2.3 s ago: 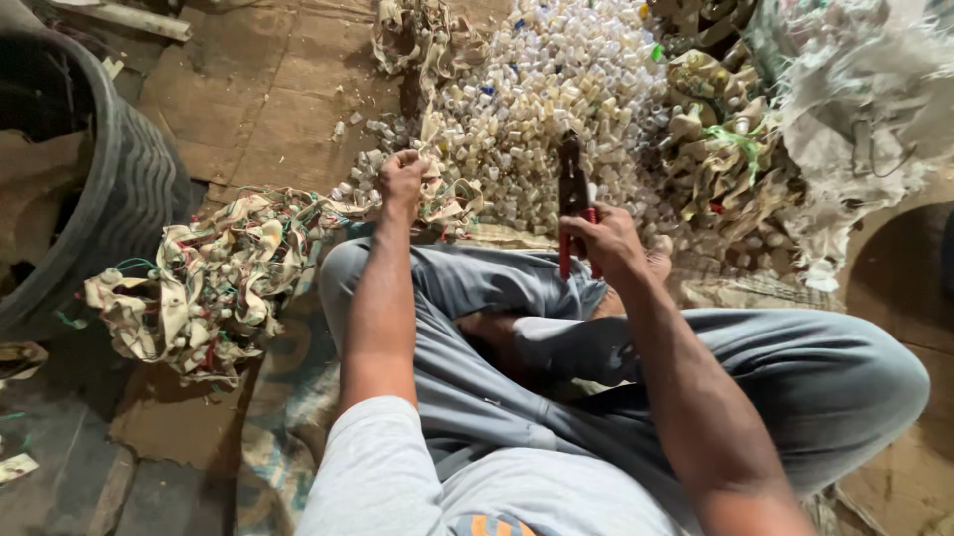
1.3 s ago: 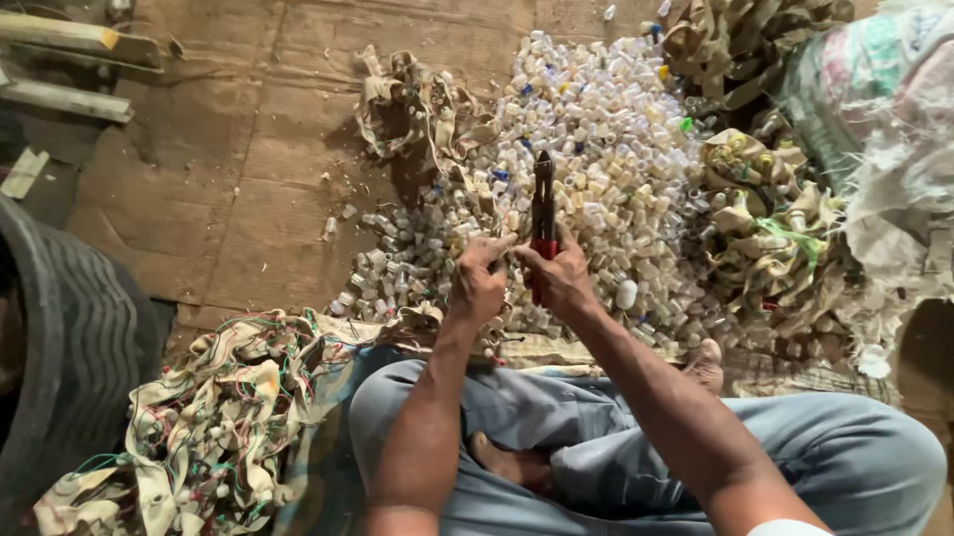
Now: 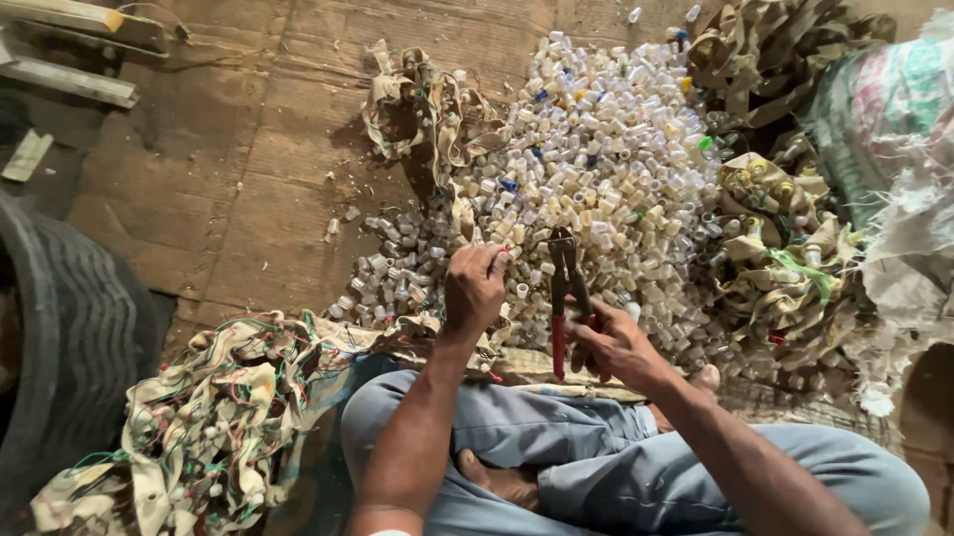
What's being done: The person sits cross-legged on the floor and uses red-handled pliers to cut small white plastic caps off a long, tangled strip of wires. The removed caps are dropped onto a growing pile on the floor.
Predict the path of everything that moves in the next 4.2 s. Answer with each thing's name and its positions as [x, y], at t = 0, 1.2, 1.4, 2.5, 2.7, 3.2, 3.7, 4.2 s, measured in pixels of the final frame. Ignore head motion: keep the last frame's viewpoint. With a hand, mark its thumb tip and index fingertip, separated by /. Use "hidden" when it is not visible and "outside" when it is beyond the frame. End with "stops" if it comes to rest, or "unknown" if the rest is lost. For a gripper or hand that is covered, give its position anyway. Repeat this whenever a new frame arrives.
red-handled pliers: [568, 298] [546, 293] [546, 293] [548, 294] [544, 300] [549, 299] [544, 306] [549, 296]
right hand: [575, 328]/[571, 307] [564, 347]/[551, 292] [576, 348]/[553, 286] [554, 326]/[553, 327] [549, 327]/[546, 334] [562, 336]/[555, 333] [551, 336]/[549, 336] [564, 331]/[547, 322]

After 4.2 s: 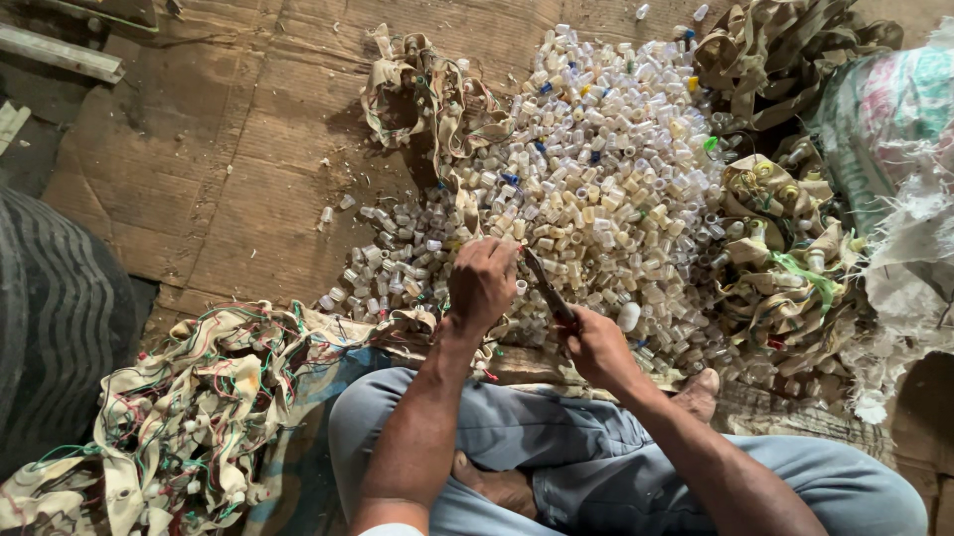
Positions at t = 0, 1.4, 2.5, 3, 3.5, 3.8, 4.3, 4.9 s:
red-handled pliers: [550, 293] [555, 302] [563, 310] [534, 246] [559, 235] [556, 231] [592, 222] [571, 224]
left hand: [513, 256]/[513, 246] [513, 275]/[516, 271] [459, 224]/[461, 234] [456, 222]/[456, 231] [510, 262]/[521, 247] [507, 264]/[518, 246] [497, 246]/[501, 224] [503, 250]/[500, 243]
right hand: [564, 329]/[547, 319] [577, 341]/[568, 331] [551, 325]/[548, 340] [518, 252]/[525, 255] [529, 251]/[537, 247] [521, 258]/[534, 243] [552, 239]/[567, 229] [541, 243]/[556, 236]

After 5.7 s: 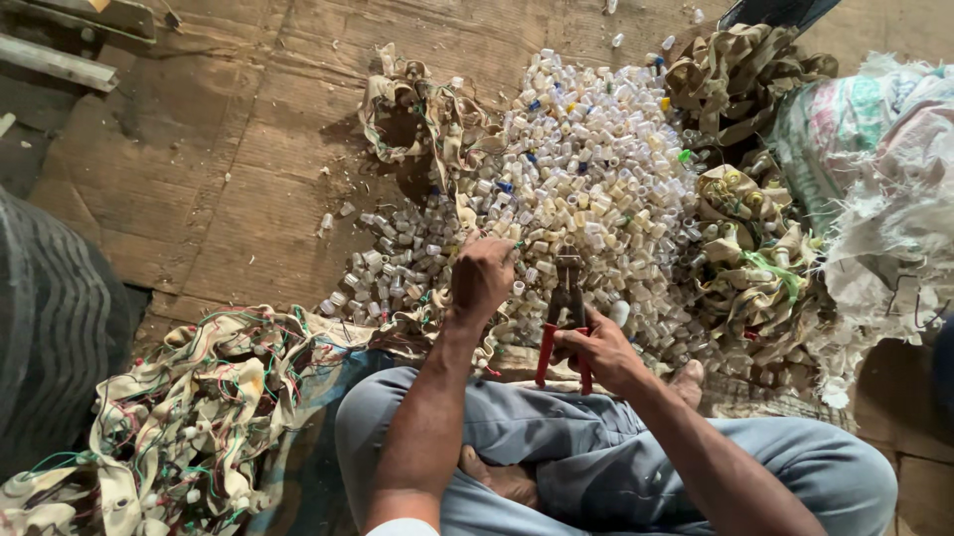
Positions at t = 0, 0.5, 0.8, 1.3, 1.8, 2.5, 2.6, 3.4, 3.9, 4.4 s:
red-handled pliers: [566, 310] [569, 308] [561, 309] [541, 299] [541, 298] [550, 302] [552, 302] [582, 306] [561, 310] [544, 202]
left hand: [513, 253]/[513, 242] [514, 251]/[509, 242] [517, 250]/[513, 242] [515, 251]/[517, 242] [515, 247]/[517, 242] [516, 249]/[524, 245] [516, 249]/[524, 245] [462, 231]/[451, 229] [474, 238]/[470, 233] [498, 245]/[496, 235]
right hand: [558, 333]/[558, 318] [559, 341]/[547, 322] [545, 350]/[535, 314] [535, 347]/[541, 333] [539, 345]/[535, 323] [530, 321]/[545, 331] [533, 319]/[548, 338] [565, 328]/[553, 328] [551, 338]/[550, 317] [514, 230]/[528, 216]

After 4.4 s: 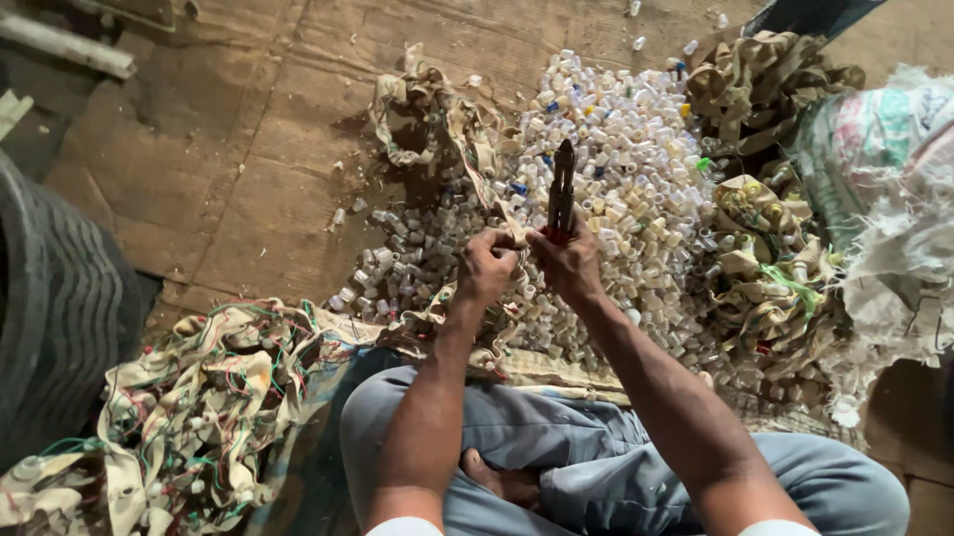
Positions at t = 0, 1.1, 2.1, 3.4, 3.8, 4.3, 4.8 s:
red-handled pliers: [560, 205] [574, 258] [569, 307] [555, 295] [558, 294] [561, 299] [560, 301]
left hand: [512, 247]/[511, 237] [524, 250]/[523, 242] stops
right hand: [529, 233]/[544, 219] [563, 252]/[565, 248] [564, 347]/[563, 326] [574, 330]/[574, 317] [580, 330]/[580, 318] [555, 327]/[562, 337] [565, 334]/[559, 331]

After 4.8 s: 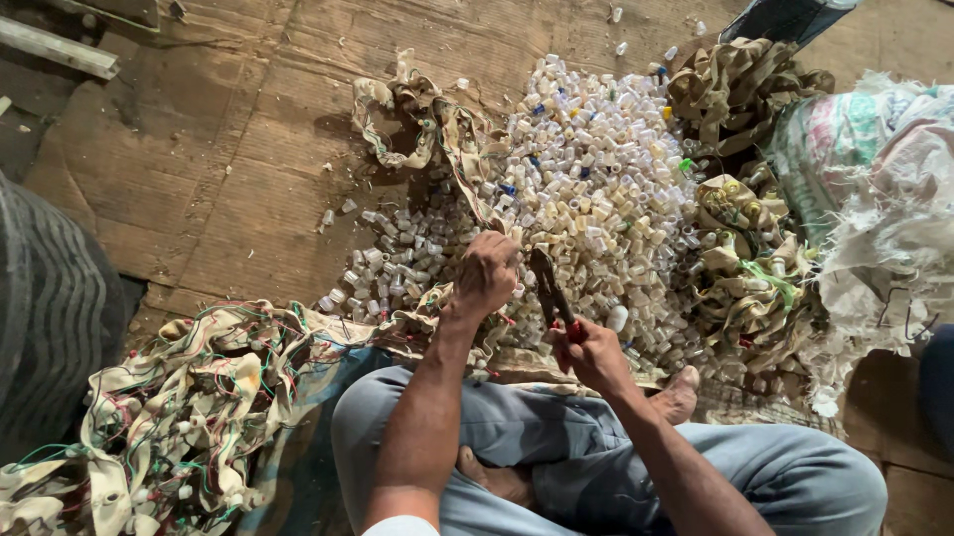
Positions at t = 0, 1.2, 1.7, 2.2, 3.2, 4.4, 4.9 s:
red-handled pliers: [553, 302] [551, 301] [552, 301] [559, 309] [540, 201] [564, 305] [561, 336]
left hand: [514, 255]/[517, 249] [517, 258]/[518, 256] [517, 256]/[519, 254] [490, 243]/[496, 240] [494, 241]/[484, 220] [518, 247]/[518, 238] [519, 248]/[516, 237]
right hand: [558, 335]/[552, 332] [562, 344]/[553, 301] [558, 333]/[549, 310] [553, 330]/[555, 339] [522, 229]/[529, 220] [554, 311]/[555, 305] [556, 355]/[546, 340]

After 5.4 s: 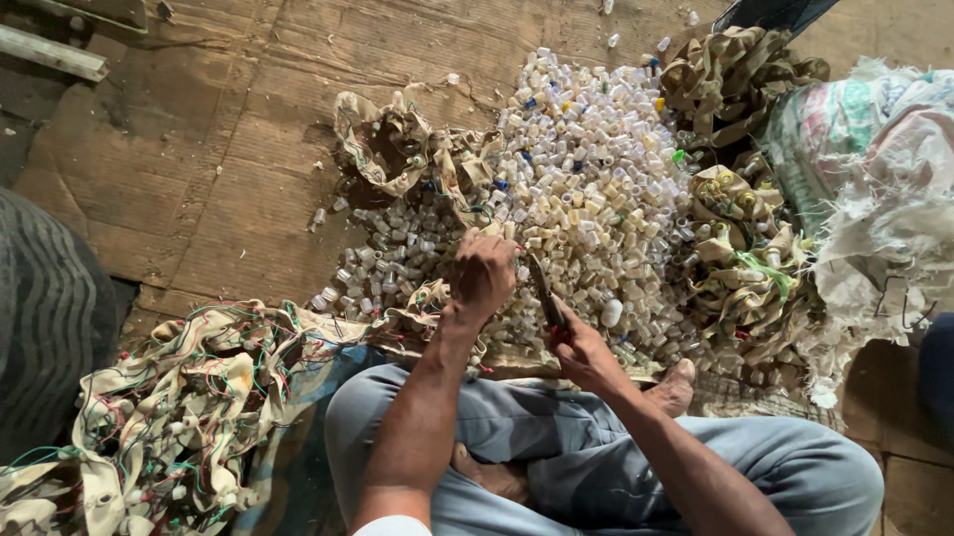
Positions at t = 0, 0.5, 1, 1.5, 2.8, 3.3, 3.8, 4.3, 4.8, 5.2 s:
red-handled pliers: [547, 301] [542, 297] [541, 297] [543, 297] [550, 308] [544, 306] [490, 203] [524, 208] [613, 247] [584, 284]
tangled beige strip with wires and caps: [461, 205] [458, 206] [456, 206] [459, 207] [446, 204] [448, 216] [444, 217] [445, 196] [458, 222] [455, 220]
left hand: [508, 255]/[510, 256] [508, 250]/[510, 256] [508, 251]/[510, 256] [507, 256]/[509, 263] [459, 228]/[467, 222] [397, 217]/[408, 216] [405, 218]/[413, 217] [486, 252]/[490, 221] [514, 275]/[516, 257] [532, 267]/[529, 269]
right hand: [557, 345]/[548, 296] [550, 341]/[545, 296] [557, 342]/[550, 291] [559, 341]/[550, 287] [541, 313]/[548, 330] [534, 312]/[526, 310] [472, 212]/[484, 207] [505, 246]/[514, 218] [581, 266]/[593, 254] [570, 289]/[569, 285]

